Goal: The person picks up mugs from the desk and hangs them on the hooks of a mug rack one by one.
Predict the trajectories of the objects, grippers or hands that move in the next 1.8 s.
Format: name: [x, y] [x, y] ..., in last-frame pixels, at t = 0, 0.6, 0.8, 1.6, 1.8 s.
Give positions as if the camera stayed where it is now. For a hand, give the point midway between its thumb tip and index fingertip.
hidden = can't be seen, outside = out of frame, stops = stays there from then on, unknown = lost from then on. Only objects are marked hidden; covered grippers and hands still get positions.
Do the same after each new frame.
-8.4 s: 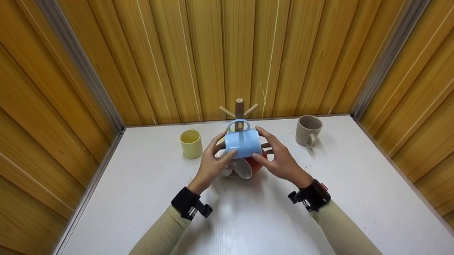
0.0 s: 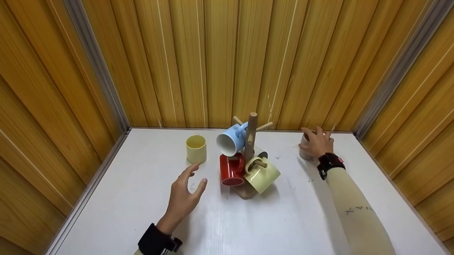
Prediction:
left hand: [206, 174] [210, 177] [211, 177] [233, 181] [242, 182]

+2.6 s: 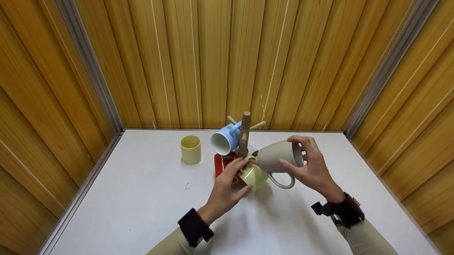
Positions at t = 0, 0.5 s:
grey-beige mug: [279, 157] [257, 167]
right hand: [288, 154] [268, 160]

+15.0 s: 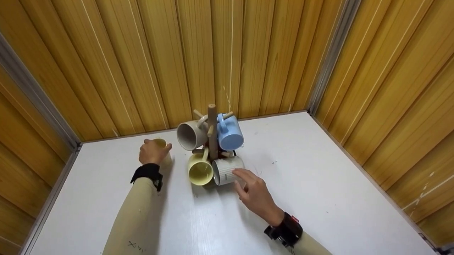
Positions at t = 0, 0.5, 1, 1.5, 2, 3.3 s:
pale yellow mug: [161, 152] [157, 152] [153, 149] [154, 153] [167, 164] [211, 174]
left hand: [163, 147] [156, 147] [151, 147] [150, 153] [161, 164] [207, 172]
right hand: [237, 180] [236, 180] [234, 177] [228, 174] [218, 169] [225, 168]

